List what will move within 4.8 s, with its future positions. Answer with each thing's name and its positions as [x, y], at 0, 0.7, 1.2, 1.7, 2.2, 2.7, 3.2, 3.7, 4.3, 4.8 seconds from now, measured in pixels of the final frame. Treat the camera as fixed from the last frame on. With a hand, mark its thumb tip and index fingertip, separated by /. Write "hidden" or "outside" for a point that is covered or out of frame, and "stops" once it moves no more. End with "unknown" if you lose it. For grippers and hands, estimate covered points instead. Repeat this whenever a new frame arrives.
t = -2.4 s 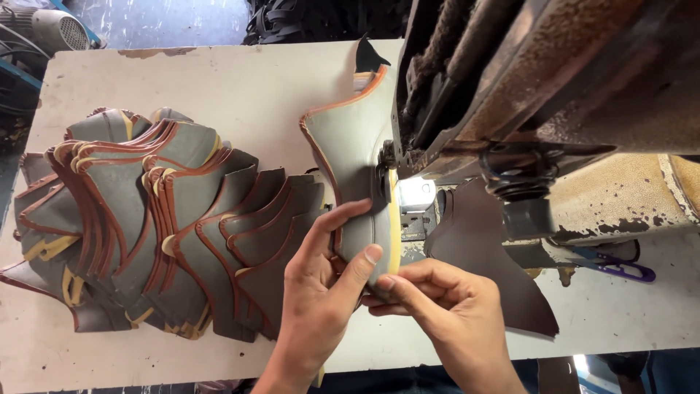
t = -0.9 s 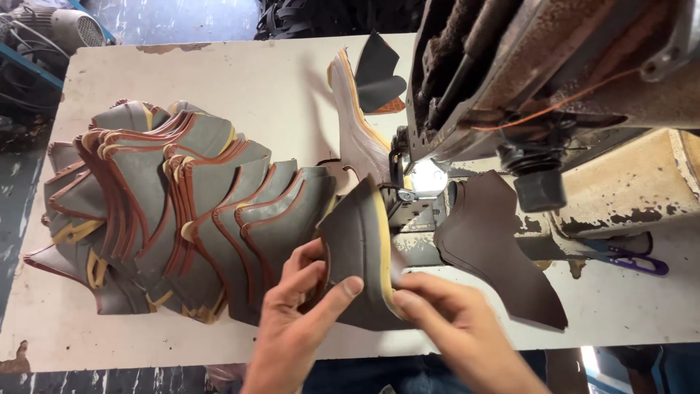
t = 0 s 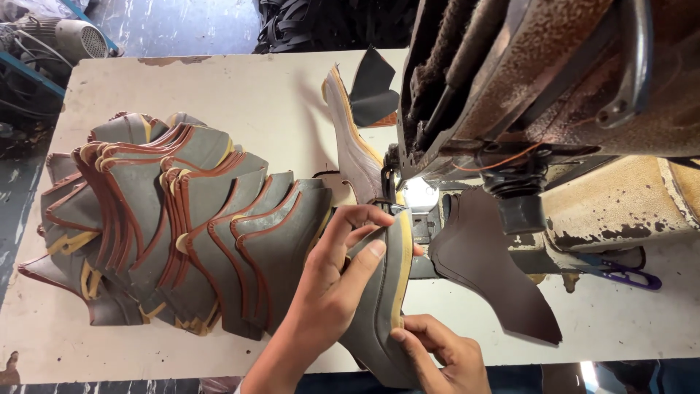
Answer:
grey shoe panel with yellow and red trim: [377, 301] [367, 257] [365, 195] [364, 178] [365, 149] [370, 168] [370, 168] [370, 168] [370, 168] hidden
grey shoe panel with yellow and red trim: hidden hidden hidden [281, 242] [281, 242] [295, 240] [354, 273] [372, 322] [371, 290] [371, 243]
dark brown lining piece: hidden hidden hidden [486, 240] [477, 244] [493, 247] [397, 266] hidden hidden hidden
left hand: [375, 243]/[389, 224] [375, 234]/[373, 190] [371, 195]/[333, 137] [377, 232]/[368, 202] [378, 183]/[364, 161] [297, 258]/[276, 234] [376, 303]/[364, 254] [369, 273]/[382, 238] [380, 230]/[377, 199] [386, 263]/[378, 203]
right hand: [401, 338]/[395, 331] [408, 281]/[400, 278] [428, 265]/[423, 258] [399, 258]/[387, 258] [489, 237]/[500, 232] [534, 247]/[529, 239] [403, 303]/[393, 300] [414, 339]/[404, 328] [395, 320]/[391, 320] [422, 268]/[412, 268]

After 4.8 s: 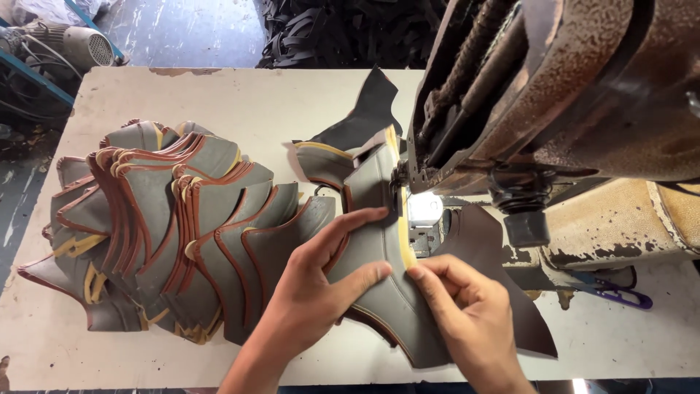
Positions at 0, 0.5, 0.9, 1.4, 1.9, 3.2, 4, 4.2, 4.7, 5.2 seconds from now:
grey shoe panel with yellow and red trim: [377, 252] [381, 194] [376, 159] [352, 137] [371, 105] stops
grey shoe panel with yellow and red trim: [279, 246] [279, 246] [279, 246] [279, 246] [288, 261] [370, 303] [376, 260] [379, 232] [370, 187] [367, 182]
left hand: [391, 270]/[385, 213] [382, 215]/[358, 166] [385, 244]/[381, 214] [380, 200]/[374, 180] [288, 248]/[269, 244] [385, 250]/[384, 227] [385, 269]/[381, 208] [384, 242]/[382, 199] [381, 258]/[376, 218] [383, 205]/[378, 185]
right hand: [424, 278]/[414, 278] [420, 273]/[413, 267] [404, 276]/[391, 273] [488, 260]/[512, 261] [533, 267]/[528, 261] [383, 333]/[386, 336] [414, 267]/[405, 270] [427, 257]/[418, 259] [402, 279]/[390, 278] [465, 243]/[458, 233]

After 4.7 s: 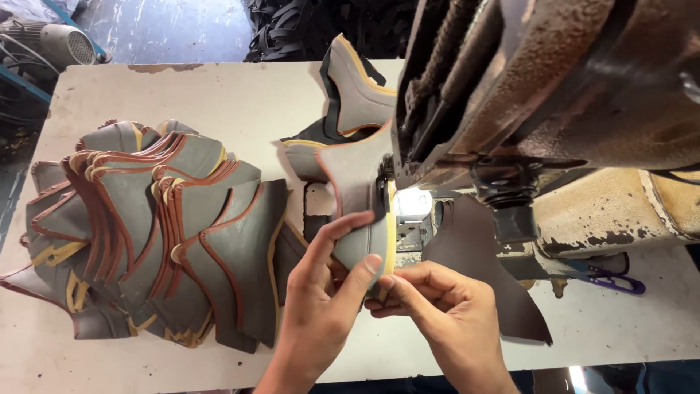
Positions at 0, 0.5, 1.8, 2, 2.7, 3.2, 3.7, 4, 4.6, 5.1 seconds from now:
grey shoe panel with yellow and red trim: [359, 186] [351, 181] [323, 174] stops
grey shoe panel with yellow and red trim: [246, 252] [246, 252] [340, 297] [346, 310] [373, 331] [370, 334] [364, 304] [359, 292] [364, 224] [356, 178]
dark brown lining piece: [476, 252] [476, 252] [388, 292] [384, 292] hidden hidden hidden hidden hidden hidden
left hand: [372, 258]/[367, 217] [374, 204]/[368, 183] [332, 313]/[334, 307] [336, 310]/[330, 301] [355, 272]/[365, 253] [352, 270]/[377, 255] [375, 242]/[378, 226] [371, 219]/[368, 205] [375, 244]/[369, 194] [374, 251]/[369, 214]
right hand: [395, 278]/[384, 277] [459, 238]/[452, 229] [412, 302]/[402, 294] [401, 305]/[385, 303] [409, 342]/[404, 324] [408, 341]/[401, 319] [387, 332]/[383, 327] [388, 322]/[384, 320] [418, 260]/[411, 260] [398, 280]/[386, 276]

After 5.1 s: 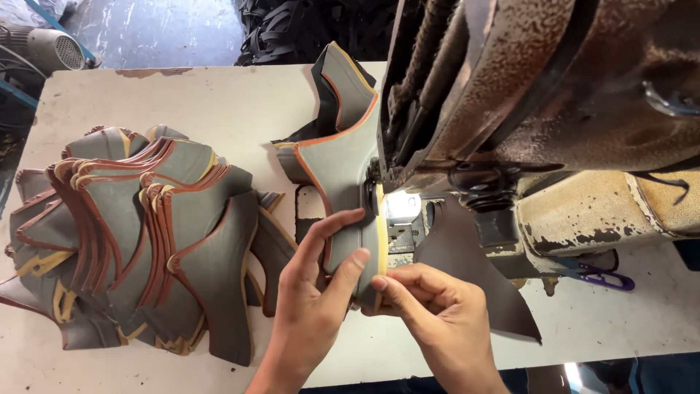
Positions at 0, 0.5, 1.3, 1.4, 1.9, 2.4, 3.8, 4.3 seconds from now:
grey shoe panel with yellow and red trim: [345, 181] [334, 150] [330, 159] [330, 159] [330, 159] [330, 159] hidden hidden
grey shoe panel with yellow and red trim: [219, 268] [219, 268] [237, 269] [241, 280] [333, 310] [350, 328] [352, 218] [345, 176]
dark brown lining piece: [470, 257] [470, 257] [453, 254] [443, 263] [370, 298] hidden hidden hidden
left hand: [363, 254]/[358, 217] [360, 204]/[355, 190] [246, 278]/[215, 235] [236, 279]/[213, 237] [317, 315]/[310, 310] [334, 281]/[353, 253] [352, 227]/[337, 175] [355, 254]/[351, 221]
right hand: [388, 282]/[376, 278] [436, 253]/[424, 239] [495, 263]/[491, 251] [487, 272]/[484, 262] [398, 316]/[387, 314] [388, 359]/[382, 343] [403, 270]/[399, 266] [377, 276]/[366, 275]

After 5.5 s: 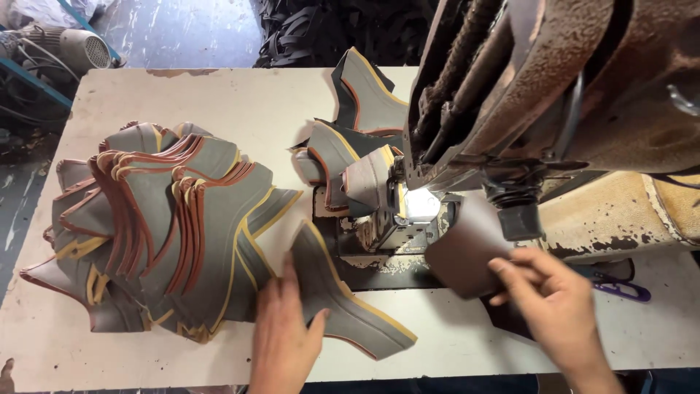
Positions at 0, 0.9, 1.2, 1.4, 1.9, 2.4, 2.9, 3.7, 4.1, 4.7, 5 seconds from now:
grey shoe panel with yellow and red trim: [337, 304] [352, 321] [355, 297] [373, 285] [383, 320] [379, 304] [373, 278] [370, 185] [370, 167] [378, 157] [378, 157]
grey shoe panel with yellow and red trim: [222, 224] [222, 224] [222, 224] [222, 224] [222, 224] [222, 224] [222, 224] [222, 224] [222, 224] [232, 243] [237, 252]
dark brown lining piece: [468, 252] [381, 274] [394, 280] hidden hidden hidden hidden hidden hidden hidden hidden
left hand: [328, 314]/[283, 253] [322, 338]/[335, 310] [339, 327]/[338, 288] [350, 315]/[343, 274] [372, 280]/[391, 251] [386, 252]/[385, 224] [383, 243]/[376, 195] [384, 247]/[375, 205] [386, 228]/[382, 206] [275, 185]/[224, 144] [247, 223]/[221, 200]
right hand: [506, 265]/[503, 253] [414, 290]/[406, 286] [404, 304]/[395, 304] [397, 315]/[387, 306] [417, 346]/[409, 326] [386, 337]/[383, 333] [402, 302]/[397, 301] [407, 285]/[399, 276] [412, 258]/[396, 254] [500, 249]/[515, 252] [521, 253]/[533, 249]

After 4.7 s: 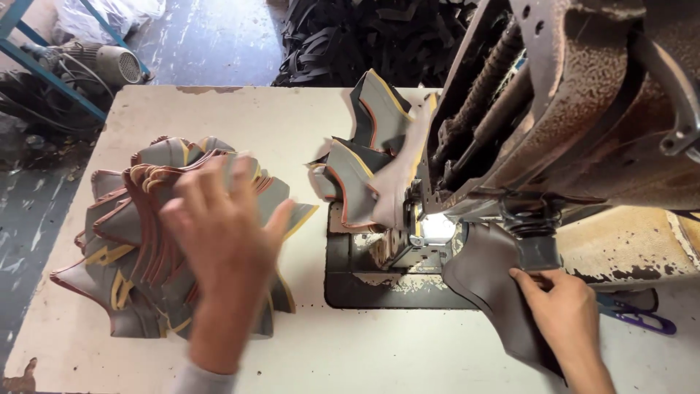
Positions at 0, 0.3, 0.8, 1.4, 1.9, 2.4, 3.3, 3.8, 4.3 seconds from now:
grey shoe panel with yellow and red trim: [249, 256] [254, 264] [319, 307] [370, 302] [391, 322] [378, 320] [384, 222] [380, 190] [358, 160]
bunch of grey shoe panels: hidden [248, 274] [317, 319] [306, 306] stops
dark brown lining piece: hidden hidden hidden [496, 290] [496, 290] [496, 290] [496, 290] [496, 290] [485, 279]
left hand: [294, 202]/[249, 163] [265, 237]/[242, 215] [308, 300]/[307, 279] [333, 307]/[342, 283] [392, 298]/[402, 256] [391, 261]/[395, 237] [391, 236]/[377, 185] [396, 269]/[390, 239] [397, 218]/[390, 210]
right hand: [515, 273]/[531, 277] [537, 278]/[549, 274] [536, 294]/[537, 284] [391, 326]/[386, 318] [417, 371]/[407, 343] [392, 350]/[388, 347] [437, 292]/[431, 288] [414, 295]/[402, 292] [500, 268]/[499, 267]

